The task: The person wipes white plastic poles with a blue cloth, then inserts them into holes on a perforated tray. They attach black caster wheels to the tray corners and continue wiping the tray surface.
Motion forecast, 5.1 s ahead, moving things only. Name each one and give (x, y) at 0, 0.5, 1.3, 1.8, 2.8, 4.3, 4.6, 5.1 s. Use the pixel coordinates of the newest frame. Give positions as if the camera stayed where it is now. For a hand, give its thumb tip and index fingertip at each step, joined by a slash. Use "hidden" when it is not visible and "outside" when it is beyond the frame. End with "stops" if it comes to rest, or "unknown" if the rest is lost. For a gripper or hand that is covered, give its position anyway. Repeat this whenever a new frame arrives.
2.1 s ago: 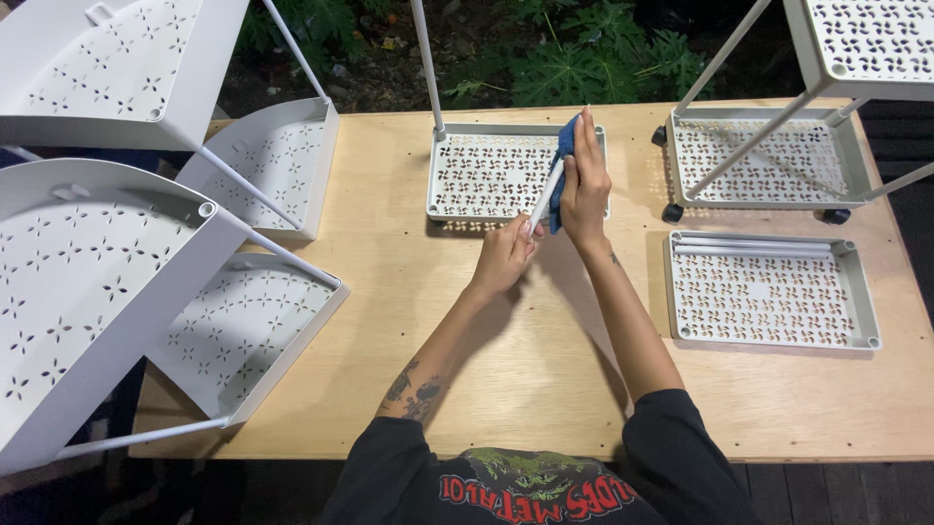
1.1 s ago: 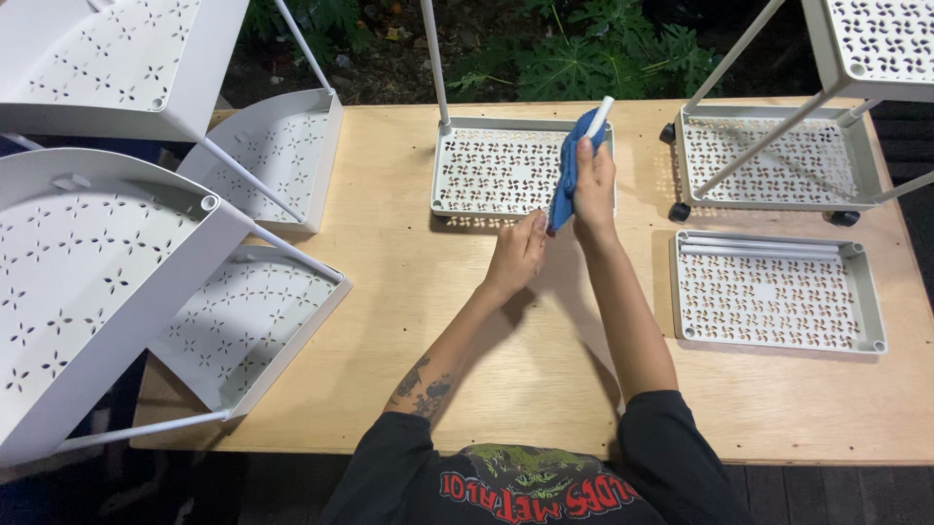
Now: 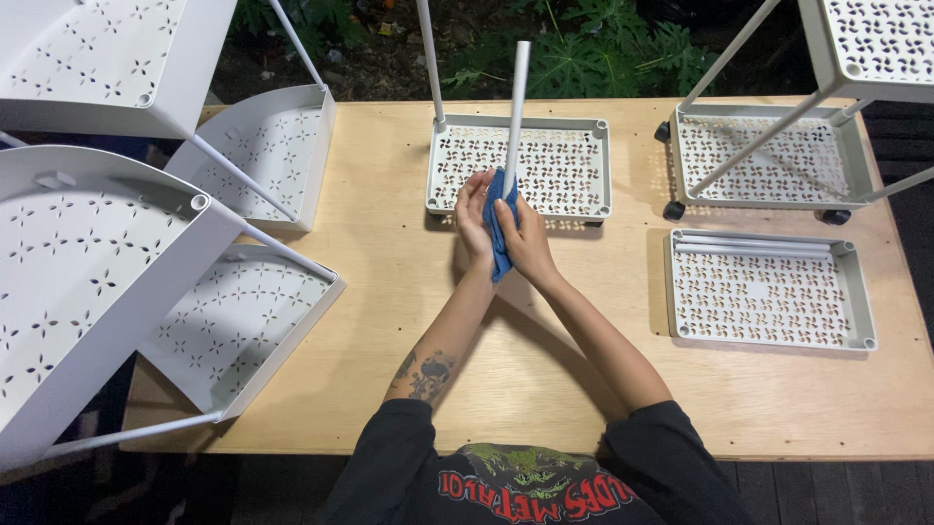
blue cloth: (499, 222) (526, 247) (619, 198) (657, 158) (559, 187) (544, 178) (545, 186) (582, 130)
white plastic pole: (514, 146) (490, 192) (537, 194) (571, 184) (572, 139) (541, 151) (541, 151) (562, 177)
left hand: (461, 186)/(482, 170) (464, 139)/(475, 134) (472, 195)/(472, 195) (489, 208)/(484, 228) (541, 205)/(544, 228) (528, 224)/(536, 251) (530, 214)/(540, 244) (541, 254)/(540, 285)
right hand: (501, 204)/(496, 206) (509, 238)/(525, 243) (636, 170)/(618, 179) (675, 134)/(681, 130) (551, 188)/(570, 168) (535, 170)/(553, 165) (535, 181)/(547, 161) (577, 114)/(585, 97)

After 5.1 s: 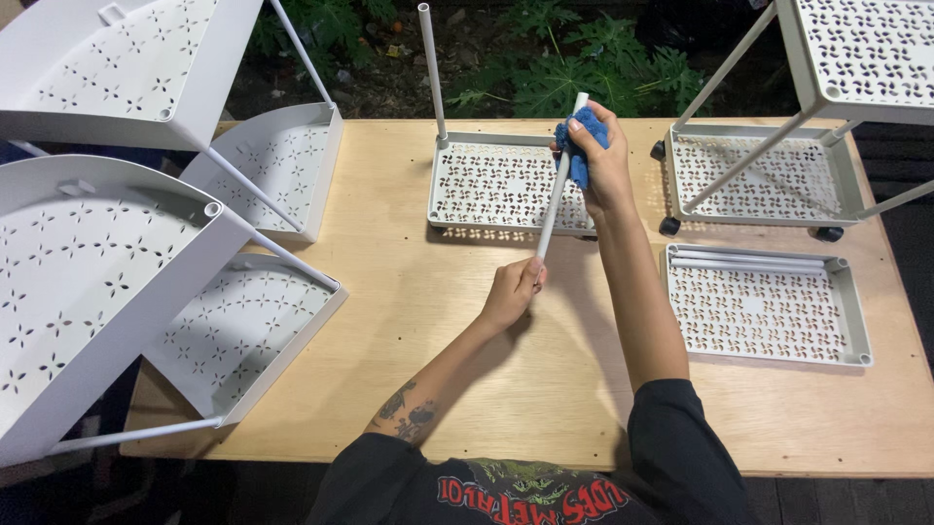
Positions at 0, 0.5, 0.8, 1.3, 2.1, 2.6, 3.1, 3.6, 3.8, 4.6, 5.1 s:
blue cloth: (581, 141) (542, 189) (541, 217) (520, 247) (546, 282) (559, 271) stops
white plastic pole: (560, 184) (536, 169) (526, 205) (494, 234) (473, 203) (692, 258) (753, 267) (754, 255) (750, 254) (753, 275) (753, 275)
left hand: (539, 258)/(538, 288) (539, 247)/(530, 257) (496, 207)/(504, 208) (435, 201)/(451, 207) (398, 193)/(415, 196) (632, 247)/(637, 240) (692, 266)/(693, 257) (691, 259)/(693, 247) (634, 228)/(636, 224) (453, 107)/(440, 96) (441, 85)/(444, 128)
right hand: (574, 123)/(582, 108) (527, 182)/(530, 176) (521, 220)/(525, 202) (513, 257)/(511, 237) (537, 305)/(538, 250) (797, 259)/(790, 259) (816, 269)/(829, 258) (831, 262)/(855, 249) (796, 241)/(805, 226) (548, 246)/(528, 193) (560, 233)/(530, 203)

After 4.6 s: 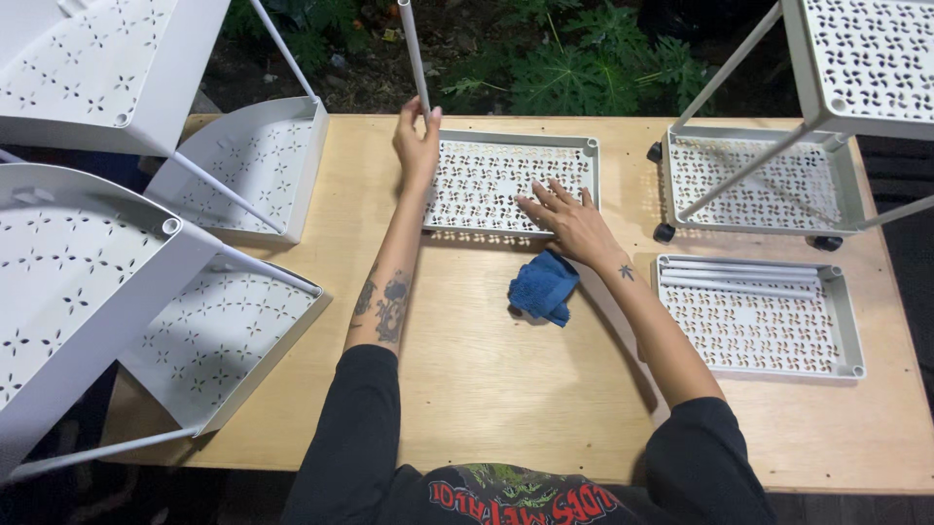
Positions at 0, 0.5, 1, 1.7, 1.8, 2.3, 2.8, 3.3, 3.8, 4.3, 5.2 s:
blue cloth: (543, 289) (543, 289) (543, 289) (543, 289) (543, 289) (541, 292) (534, 233) (528, 234) (532, 232) (523, 235) (612, 162)
white plastic pole: (417, 64) (410, 78) (410, 86) (432, 68) (435, 82) (469, 146) (554, 173) (540, 177) (554, 173) (553, 174) (572, 193)
left hand: (437, 107)/(423, 95) (423, 84)/(428, 129) (433, 103)/(424, 112) (429, 93)/(445, 98) (439, 112)/(455, 111) (457, 204)/(457, 175) (510, 228)/(525, 198) (470, 219)/(519, 198) (487, 225)/(528, 203) (479, 220)/(525, 202) (540, 253)/(543, 217)
right hand: (541, 251)/(519, 197) (553, 237)/(521, 207) (560, 232)/(525, 210) (562, 249)/(527, 210) (552, 260)/(528, 211) (541, 322)/(542, 287) (526, 252)/(530, 221) (526, 249)/(528, 218) (528, 234)/(537, 210) (520, 253)/(516, 231) (601, 173)/(605, 149)

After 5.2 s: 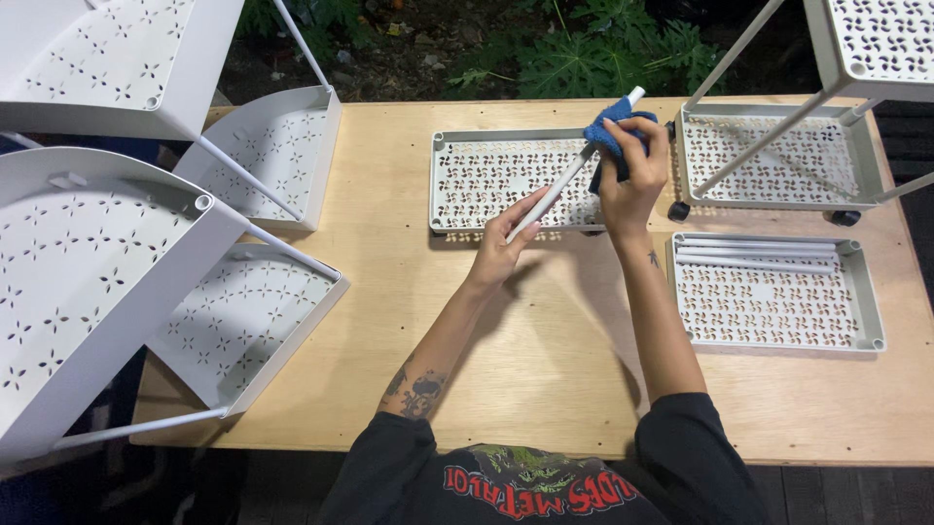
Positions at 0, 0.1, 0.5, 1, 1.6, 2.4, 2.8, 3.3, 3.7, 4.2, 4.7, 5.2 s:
blue cloth: (613, 134) (610, 137) (588, 158) (554, 184) (548, 157) (548, 153) (507, 206) (533, 220) (584, 210) (579, 160) (529, 183) (541, 193)
white plastic pole: (575, 165) (575, 165) (572, 170) (560, 166) (555, 158) (541, 182) (500, 152) (503, 205) (510, 196) (578, 173) (582, 155) (587, 177)
left hand: (543, 226)/(547, 192) (542, 224)/(545, 190) (538, 226)/(544, 197) (542, 227)/(534, 218) (531, 218)/(537, 225) (478, 217)/(499, 204) (478, 195)/(498, 184) (444, 159)/(447, 173) (441, 177)/(445, 171) (501, 194)/(509, 189) (504, 193)/(509, 170) (500, 193)/(499, 168)
right hand: (602, 148)/(607, 122) (597, 148)/(608, 123) (579, 166)/(580, 145) (550, 191)/(553, 178) (561, 147)/(552, 145) (556, 143)/(549, 137) (500, 203)/(497, 192) (535, 235)/(525, 204) (583, 223)/(573, 192) (573, 169)/(581, 143) (526, 203)/(520, 176) (525, 204)/(519, 184)

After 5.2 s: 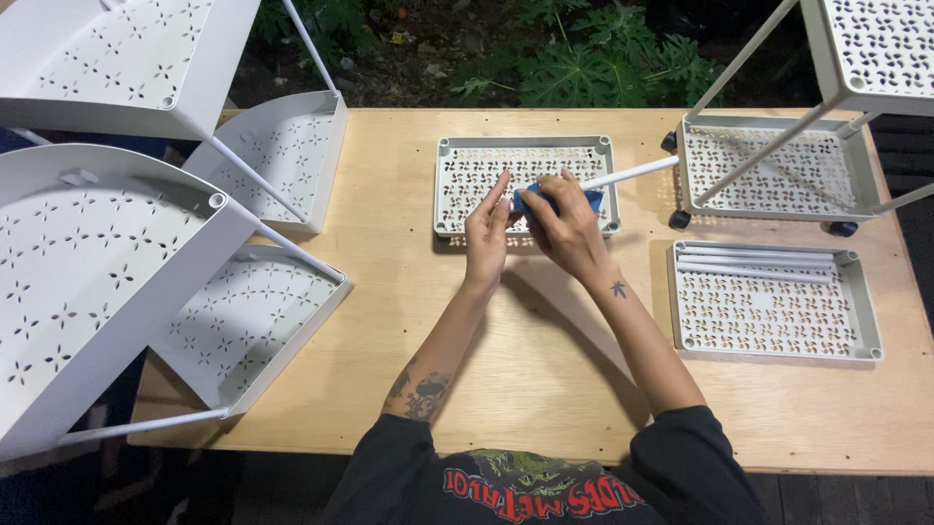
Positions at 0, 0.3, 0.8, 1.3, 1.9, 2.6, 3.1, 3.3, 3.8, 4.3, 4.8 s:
blue cloth: (546, 198) (542, 200) (533, 200) (544, 203) (540, 200) (537, 200) (533, 201) (541, 203) (670, 140) (575, 189) (610, 168)
white plastic pole: (591, 184) (591, 172) (585, 160) (590, 159) (582, 156) (575, 152) (570, 154) (580, 153) (605, 175) (581, 166) (602, 179)
left hand: (505, 198)/(504, 173) (504, 200)/(506, 178) (504, 204)/(507, 179) (509, 201)/(517, 180) (508, 199)/(513, 176) (501, 197)/(509, 175) (505, 203)/(508, 178) (506, 203)/(509, 178) (536, 224)/(545, 200) (541, 241)/(557, 207) (568, 261)/(569, 218)
right hand: (530, 209)/(525, 189) (540, 203)/(540, 181) (529, 199)/(537, 183) (517, 218)/(517, 194) (523, 213)/(521, 189) (522, 208)/(516, 187) (515, 212)/(514, 190) (526, 214)/(516, 192) (676, 135)/(689, 113) (583, 166)/(594, 155) (626, 140)/(617, 139)

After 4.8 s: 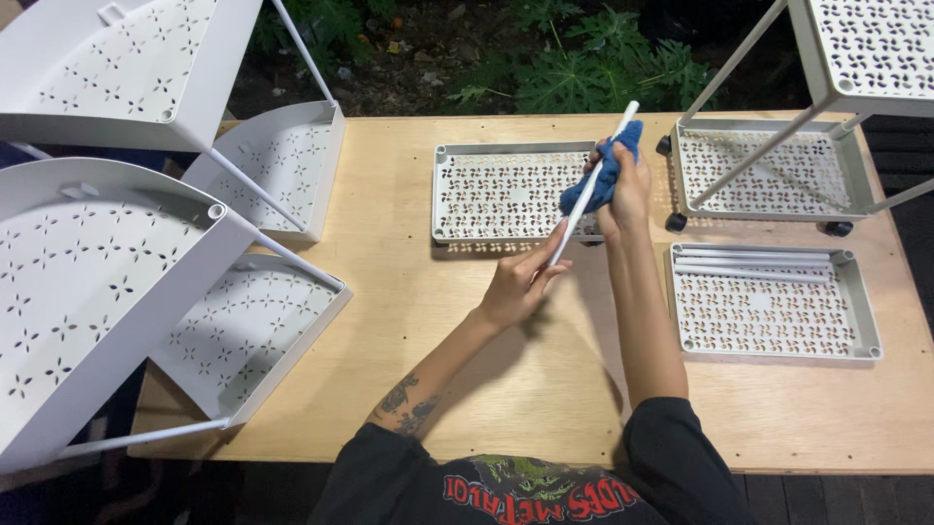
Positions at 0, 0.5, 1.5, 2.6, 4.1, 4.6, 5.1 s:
blue cloth: (603, 172) (560, 201) (553, 214) (619, 154) (560, 231) (650, 184) (539, 209)
white plastic pole: (594, 182) (572, 140) (566, 130) (573, 197) (508, 216) (514, 191) (590, 172)
left hand: (563, 264)/(562, 221) (549, 242)/(505, 196) (541, 237)/(531, 233) (524, 257)/(539, 261) (445, 186)/(457, 189) (452, 203)/(458, 195) (503, 210)/(510, 190)
right hand: (617, 143)/(608, 143) (557, 187)/(557, 176) (549, 197)/(559, 160) (631, 129)/(657, 103) (562, 252)/(538, 208) (636, 180)/(657, 158) (522, 217)/(519, 198)

